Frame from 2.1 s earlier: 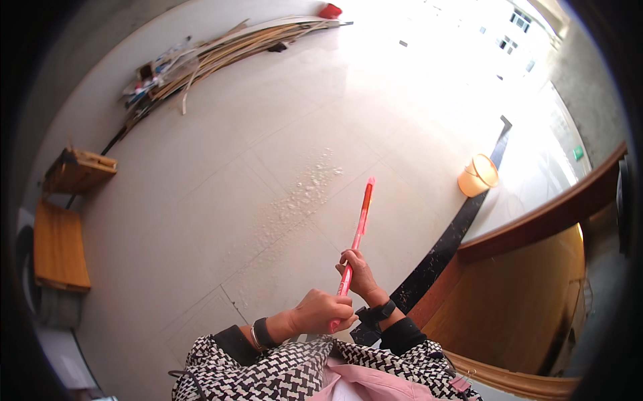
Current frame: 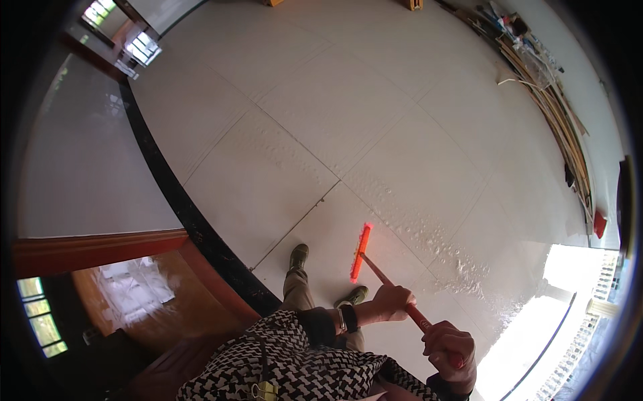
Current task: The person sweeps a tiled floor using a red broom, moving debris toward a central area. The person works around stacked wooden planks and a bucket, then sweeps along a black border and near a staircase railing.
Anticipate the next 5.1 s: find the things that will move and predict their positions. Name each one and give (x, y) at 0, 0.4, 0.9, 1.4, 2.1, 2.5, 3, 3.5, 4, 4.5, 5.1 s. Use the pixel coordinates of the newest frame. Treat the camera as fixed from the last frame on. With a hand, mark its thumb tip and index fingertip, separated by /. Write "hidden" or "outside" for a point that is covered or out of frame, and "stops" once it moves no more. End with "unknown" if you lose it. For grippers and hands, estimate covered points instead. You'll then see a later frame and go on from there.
red broom: (383, 278) (252, 178) (384, 240) (394, 289) (410, 297) (368, 248) (309, 184) (203, 128) (293, 89) (202, 78) (255, 85)
left hand: (410, 307)/(409, 308) (285, 198)/(276, 204) (403, 279)/(401, 276) (403, 308)/(400, 308) (427, 312)/(425, 309) (374, 266)/(374, 266) (340, 212)/(345, 209) (237, 142)/(234, 146) (316, 117)/(315, 121) (224, 96)/(222, 97) (282, 120)/(281, 119)
right hand: (424, 349)/(429, 349) (277, 209)/(277, 214) (380, 290)/(382, 300) (428, 330)/(426, 334) (450, 347)/(453, 352) (316, 290)/(327, 295) (278, 224)/(279, 221) (224, 136)/(226, 135) (259, 87)/(259, 86) (213, 80)/(213, 81) (239, 73)/(237, 73)

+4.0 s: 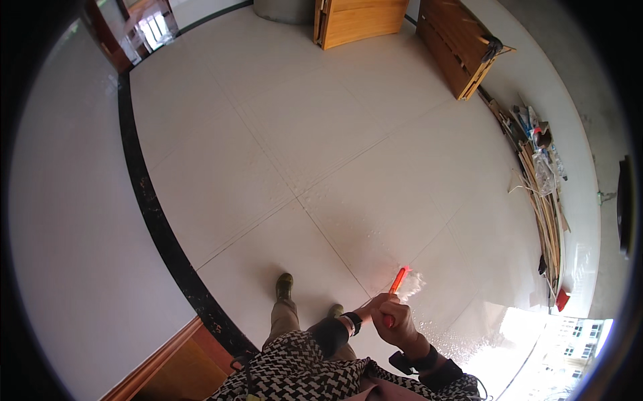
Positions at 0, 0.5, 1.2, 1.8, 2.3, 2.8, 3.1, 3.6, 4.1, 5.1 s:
red broom: (394, 290) (246, 180) (353, 271) (433, 344) (387, 229) (439, 263) (458, 260) (458, 303) (492, 302) (501, 267)
left hand: (398, 306)/(395, 308) (269, 204)/(265, 205) (368, 307)/(366, 305) (426, 353)/(425, 355) (387, 256)/(381, 255) (430, 289)/(426, 289) (448, 294)/(446, 292) (442, 328)/(443, 325) (476, 325)/(475, 323) (489, 292)/(487, 290)
right hand: (381, 314)/(386, 321) (281, 221)/(282, 225) (389, 336)/(393, 344) (425, 363)/(428, 367) (415, 294)/(417, 298) (447, 280)/(449, 285) (481, 295)/(485, 300) (486, 330)/(486, 336) (506, 340)/(509, 342) (519, 302)/(521, 304)

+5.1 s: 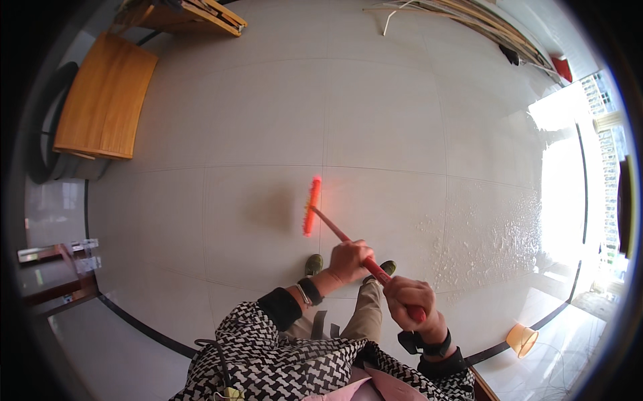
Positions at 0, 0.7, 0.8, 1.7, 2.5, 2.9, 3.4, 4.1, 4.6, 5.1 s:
red broom: (342, 237) (513, 247) (499, 250) (507, 235) (298, 100) (400, 86) (453, 46) (471, 23) (398, 6) (522, 44)
left hand: (372, 263)/(368, 262) (502, 274)/(500, 273) (492, 277)/(488, 277) (495, 260)/(499, 251) (328, 126)/(321, 117) (418, 113)/(411, 116) (469, 75)/(463, 76) (478, 42)/(476, 46) (410, 32)/(406, 32) (528, 69)/(524, 67)
right hand: (392, 301)/(398, 305) (512, 294)/(521, 300) (515, 312)/(525, 315) (507, 278)/(514, 282) (343, 125)/(351, 124) (442, 94)/(444, 93) (487, 55)/(493, 55) (452, 13)/(457, 12) (437, 15)/(437, 15) (518, 30)/(521, 29)

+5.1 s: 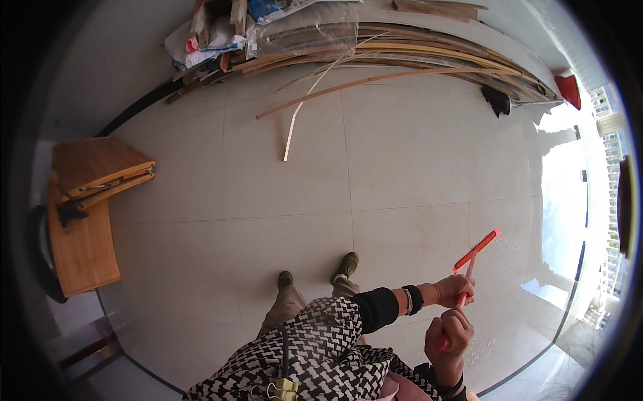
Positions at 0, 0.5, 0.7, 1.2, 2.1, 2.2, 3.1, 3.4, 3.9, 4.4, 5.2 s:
red broom: (468, 275) (336, 140) (299, 86) (289, 73) (309, 126) (356, 139) (466, 138) (490, 127) (388, 58) (465, 69) (506, 76)
left hand: (463, 300)/(455, 299) (347, 178)/(343, 179) (310, 119)/(305, 119) (302, 101)/(300, 101) (330, 166)/(323, 169) (369, 180)/(362, 184) (471, 179)/(465, 179) (496, 170)/(491, 171) (395, 90)/(389, 91) (463, 101)/(459, 100) (506, 103)/(500, 104)
right hand: (435, 317)/(439, 327) (347, 196)/(349, 202) (308, 120)/(306, 124) (308, 95)/(307, 97) (310, 138)/(313, 140) (322, 152)/(327, 151) (485, 144)/(494, 148) (526, 148)/(534, 152) (434, 74)/(432, 77) (477, 81)/(480, 85) (488, 58)/(495, 57)

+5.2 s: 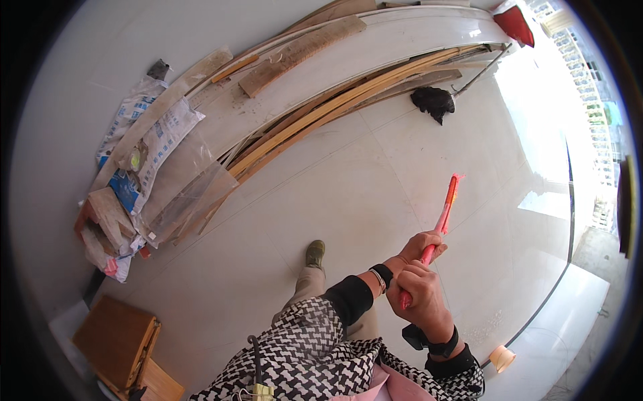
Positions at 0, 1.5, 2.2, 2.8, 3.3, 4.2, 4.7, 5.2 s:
red broom: (439, 229) (512, 171) (509, 141) (558, 221) (506, 265) (568, 182) (551, 169) (564, 218)
left hand: (440, 247)/(431, 252) (505, 194)/(499, 197) (498, 163)/(492, 162) (535, 222)/(540, 224) (527, 249)/(526, 277) (570, 177)/(574, 173) (570, 151)/(573, 150) (575, 195)/(579, 199)
right hand: (394, 287)/(405, 293) (537, 198)/(541, 201) (538, 172)/(538, 176) (564, 198)/(566, 206) (509, 255)/(506, 258) (558, 164)/(557, 165) (540, 146)/(539, 146) (557, 192)/(557, 195)

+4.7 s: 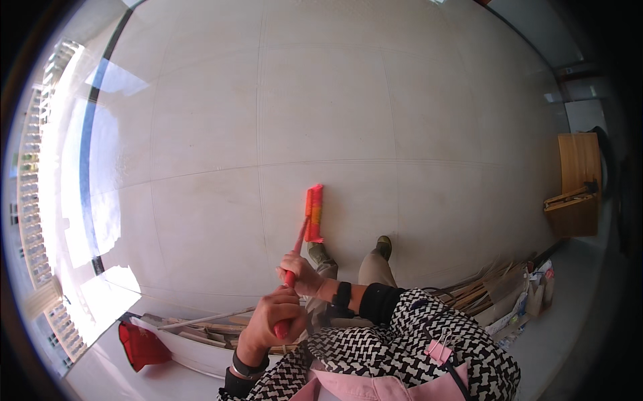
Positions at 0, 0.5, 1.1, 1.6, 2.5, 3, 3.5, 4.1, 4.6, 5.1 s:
red broom: (297, 248) (349, 170) (501, 163) (490, 118) (443, 92) (448, 135) (239, 115) (337, 139) (453, 129) (519, 163)
left hand: (304, 314)/(291, 318) (406, 270)/(403, 263) (506, 180)/(502, 176) (514, 159)/(517, 158) (472, 132)/(471, 129) (449, 145)/(445, 145) (300, 159)/(289, 153) (348, 187)/(337, 180) (500, 206)/(498, 197) (521, 190)/(519, 183)
right hand: (279, 272)/(287, 274) (306, 208)/(312, 204) (473, 166)/(479, 172) (475, 132)/(470, 136) (431, 107)/(421, 100) (409, 150)/(415, 154) (225, 145)/(230, 141) (305, 174)/(310, 179) (422, 155)/(423, 162) (493, 167)/(495, 172)

